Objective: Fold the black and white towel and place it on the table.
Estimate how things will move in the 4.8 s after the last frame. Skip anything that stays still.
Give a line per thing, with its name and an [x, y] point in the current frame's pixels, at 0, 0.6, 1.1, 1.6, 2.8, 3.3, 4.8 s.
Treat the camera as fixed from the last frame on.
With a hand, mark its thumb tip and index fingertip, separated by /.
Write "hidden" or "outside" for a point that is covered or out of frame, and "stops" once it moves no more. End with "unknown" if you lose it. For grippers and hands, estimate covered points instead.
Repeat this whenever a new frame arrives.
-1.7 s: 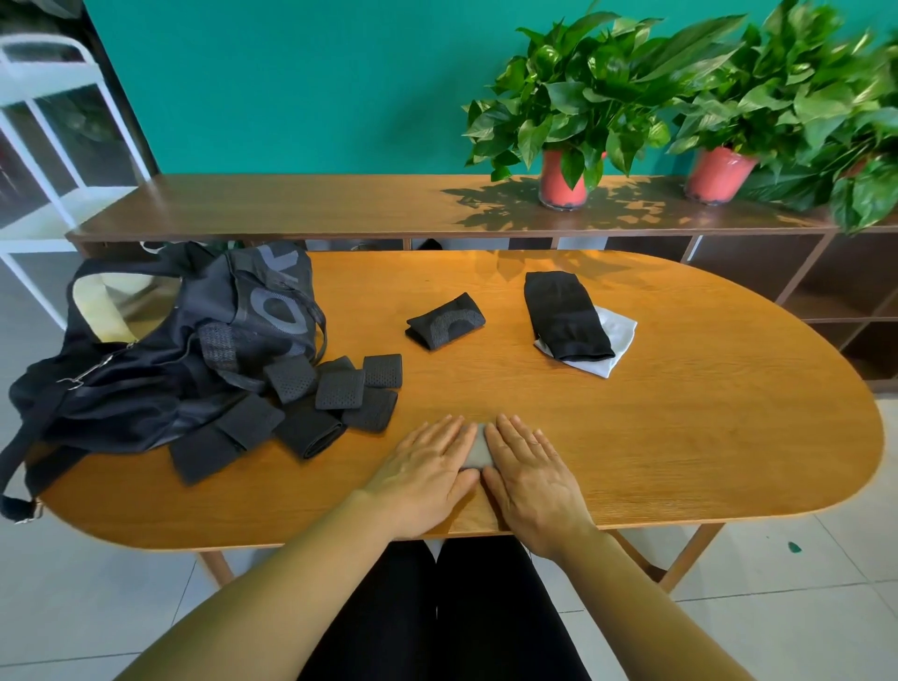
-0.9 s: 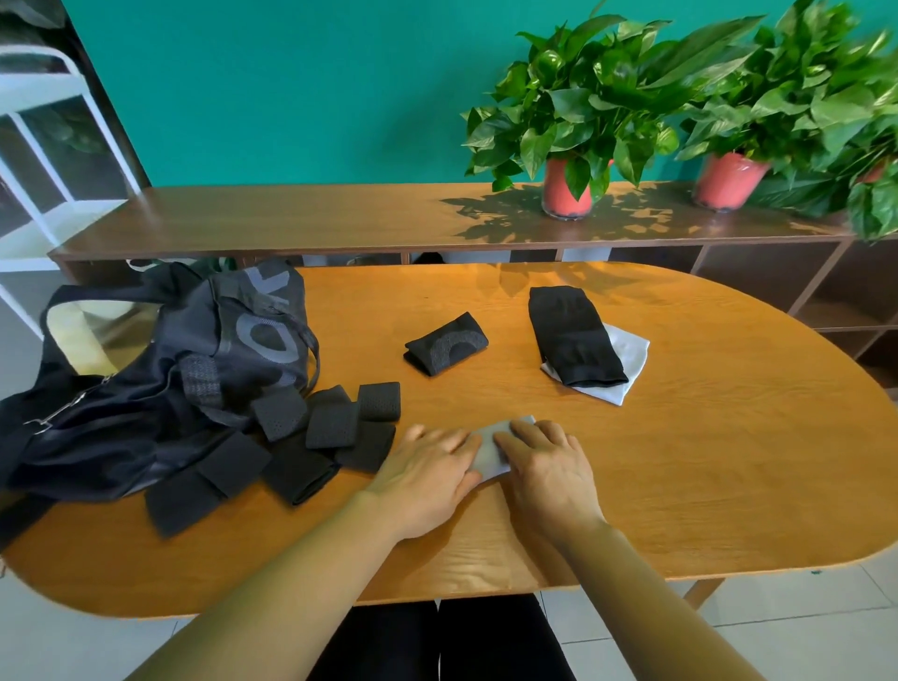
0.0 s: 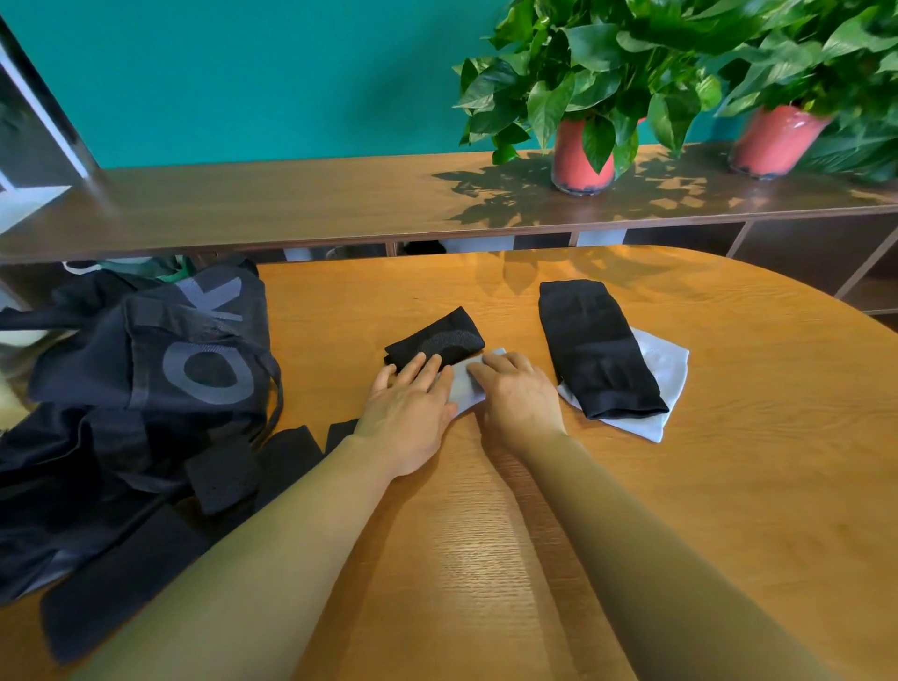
light grey fabric sleeve: [464, 383] [478, 369] [464, 364] [472, 355] [459, 408] [459, 399] [455, 392]
black fabric sleeve: [599, 350] [599, 350] [599, 340] [593, 321] [527, 534] [540, 535] [544, 534]
left hand: [453, 397]/[450, 359] [467, 393]/[464, 348] [511, 411]/[504, 362] [518, 397]/[512, 353] [448, 453]/[449, 410] [458, 450]/[462, 414] [435, 364]/[427, 344]
right hand: [489, 398]/[474, 368] [539, 405]/[535, 375] [615, 402]/[614, 371] [644, 353]/[627, 357] [549, 501]/[550, 449] [548, 477]/[567, 419] [496, 384]/[490, 381]

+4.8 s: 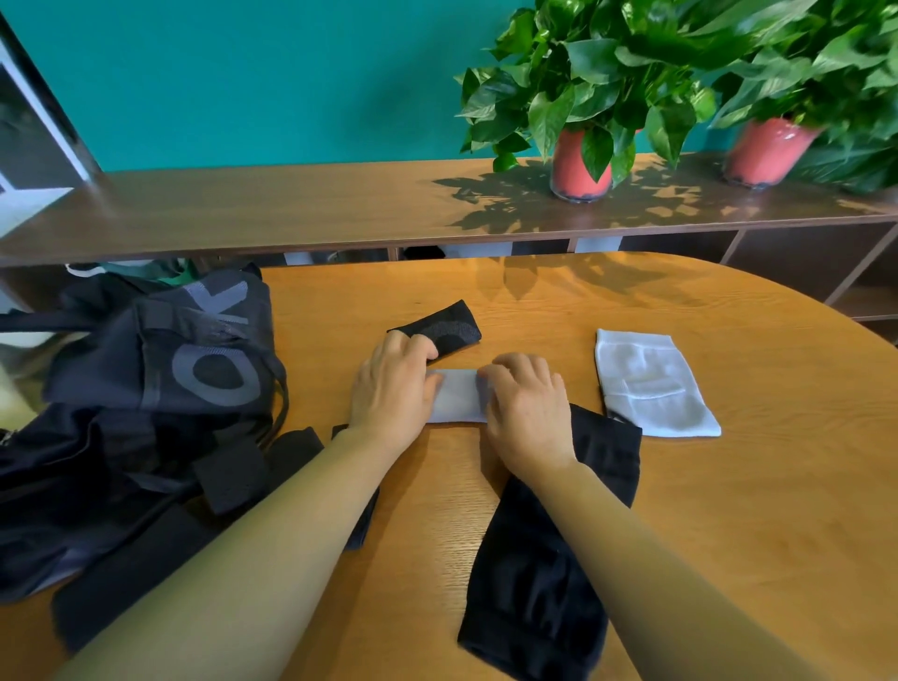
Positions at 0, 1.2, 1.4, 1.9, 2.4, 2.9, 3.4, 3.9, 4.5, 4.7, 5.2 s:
light grey fabric sleeve: [457, 396] [445, 362] stops
black fabric sleeve: [547, 541] [547, 541] [547, 541] [540, 533] [529, 547] [497, 559] [504, 556] [510, 546] [514, 564] [512, 576] [501, 553]
left hand: [438, 368]/[430, 349] [448, 387]/[422, 341] [443, 381]/[420, 331] [476, 447]/[463, 391] [530, 618]/[532, 522] [516, 537]/[481, 444] [504, 552]/[481, 455] [515, 679]/[566, 632] [496, 652]/[500, 544] outside/[501, 565] [494, 662]/[500, 601]
right hand: [498, 388]/[491, 385] [464, 372]/[470, 333] [470, 370]/[477, 327] [548, 418]/[549, 375] [539, 528]/[556, 465] [498, 496]/[508, 435] [529, 491]/[542, 431] [517, 480]/[507, 429] [551, 599]/[526, 522] outside/[528, 602] [544, 657]/[532, 619]

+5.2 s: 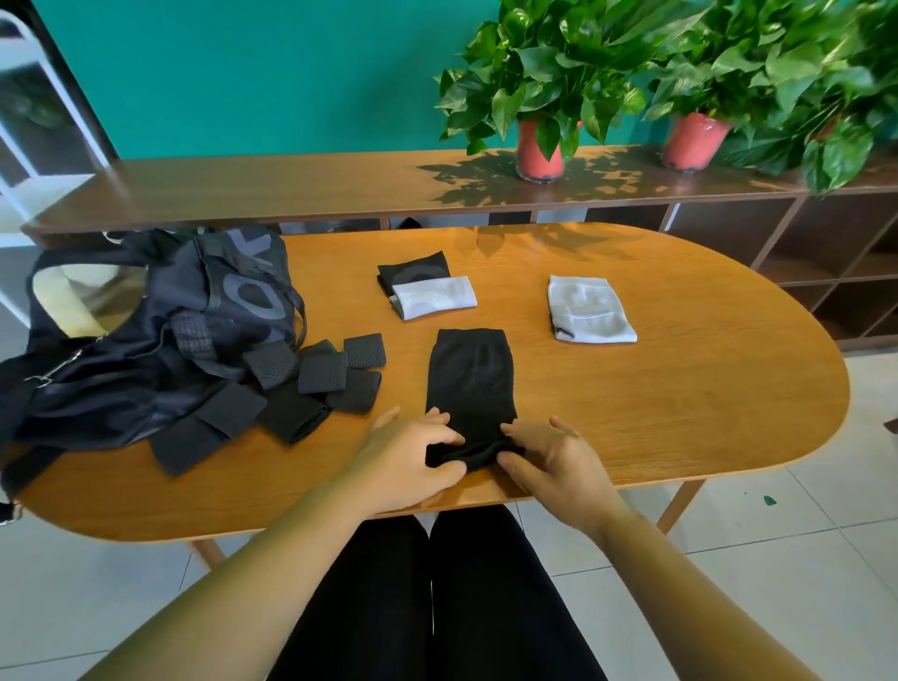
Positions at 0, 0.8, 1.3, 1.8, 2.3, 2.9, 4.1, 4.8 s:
left hand: [465, 458]/[470, 431] [456, 403]/[430, 437] [470, 434]/[482, 393] [462, 456]/[462, 399] [451, 371]/[459, 348] [462, 354]/[458, 329] [408, 380]/[438, 373] [472, 400]/[467, 349]
right hand: [499, 453]/[492, 441] [502, 405]/[513, 422] [511, 410]/[509, 397] [497, 452]/[504, 398] [514, 365]/[515, 337] [488, 355]/[505, 321] [521, 359]/[503, 359] [469, 374]/[474, 340]

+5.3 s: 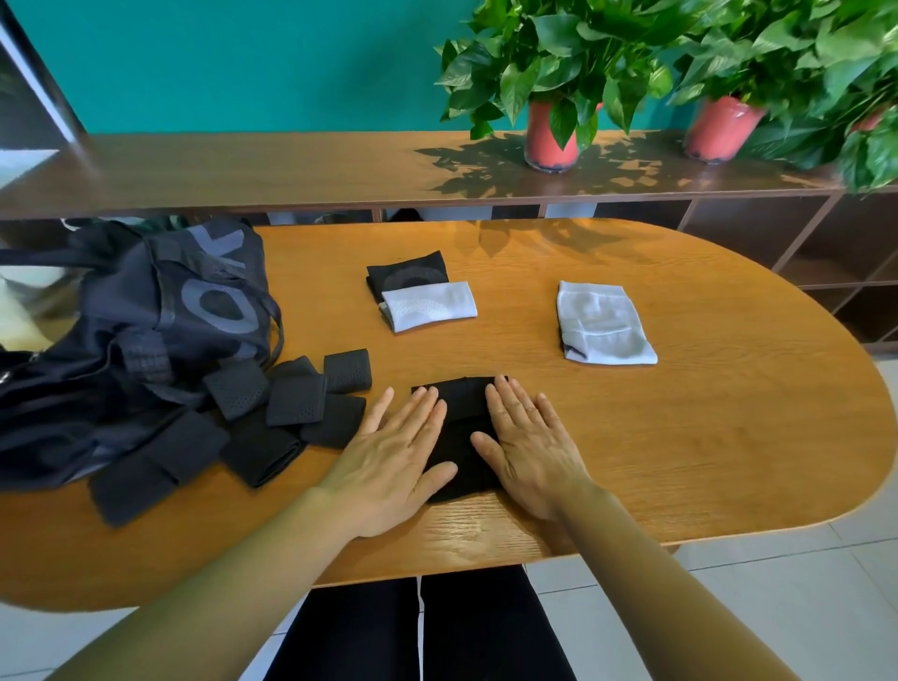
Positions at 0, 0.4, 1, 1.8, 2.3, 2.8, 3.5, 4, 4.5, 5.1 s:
black fabric sleeve: [460, 435] [464, 444] [467, 432] [468, 421] [466, 417] [478, 374] [456, 329] [458, 321] [451, 328] [451, 328]
light grey fabric sleeve: [603, 324] [603, 324] [603, 324] [603, 324] [603, 324] [603, 324] [603, 324] [598, 327] [523, 429] [529, 425]
left hand: [459, 463]/[447, 394] [464, 499]/[474, 456] [450, 464]/[460, 441] [426, 389]/[405, 371] [464, 441]/[451, 382] [458, 390]/[464, 346] [426, 350]/[435, 305] [441, 357]/[451, 305] [518, 424]/[512, 391] [508, 446]/[513, 444]
right hand: [478, 434]/[489, 381] [485, 451]/[489, 396] [499, 453]/[483, 436] [504, 395]/[530, 383] [478, 447]/[480, 391] [501, 385]/[494, 343] [483, 349]/[476, 319] [564, 355]/[579, 354] [557, 414]/[537, 396] [573, 387]/[569, 365]

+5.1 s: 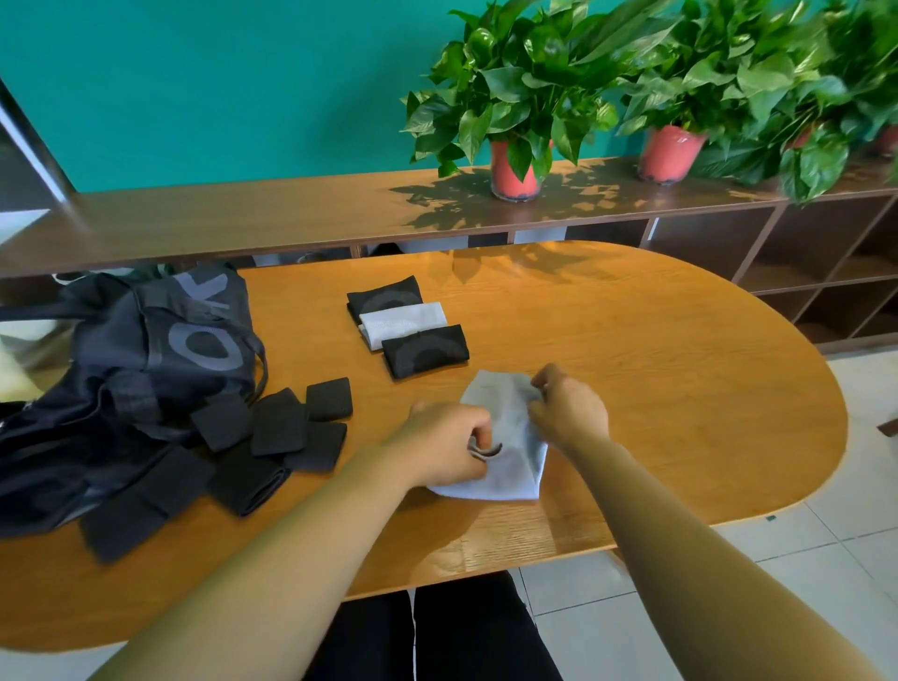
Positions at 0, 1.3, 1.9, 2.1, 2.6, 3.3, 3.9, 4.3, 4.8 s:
light grey fabric sleeve: [502, 438] [474, 458] [470, 477] [476, 474] [476, 451] [470, 451] [471, 452] [477, 450] [479, 451]
left hand: [481, 458]/[484, 456] [465, 506]/[435, 434] [435, 590]/[459, 511] [463, 556]/[462, 539] [473, 477]/[439, 502] [459, 470]/[438, 467] [464, 523]/[454, 456] [439, 412]/[421, 381] [437, 414]/[430, 413]
right hand: [542, 399]/[538, 379] [522, 431]/[523, 385] [501, 459]/[487, 423] [504, 452]/[485, 429] [524, 472]/[528, 486] [520, 463]/[536, 454] [509, 526]/[512, 470] [516, 408]/[521, 385] [495, 414]/[502, 397]

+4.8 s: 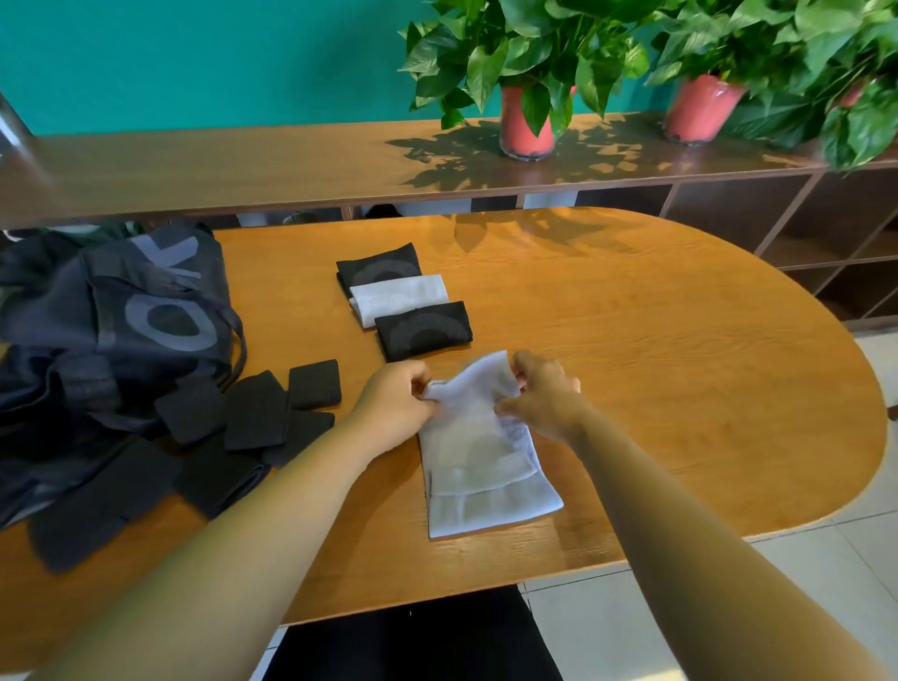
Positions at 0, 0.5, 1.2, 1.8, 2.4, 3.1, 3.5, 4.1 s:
light grey fabric sleeve: [481, 447] [484, 458] [483, 463] [468, 465] [470, 470] [469, 506] [476, 481] [459, 482]
left hand: [436, 404]/[427, 404] [445, 410]/[452, 400] [405, 434]/[441, 427] [479, 480]/[451, 410] [493, 551]/[476, 467] [445, 545]/[441, 551] [462, 479]/[423, 491] [424, 454]/[405, 442]
right hand: [499, 404]/[508, 387] [514, 410]/[507, 402] [527, 407]/[491, 413] [487, 464]/[485, 398] [495, 473]/[491, 409] [534, 569]/[499, 525] [507, 455]/[520, 478] [484, 435]/[514, 421]

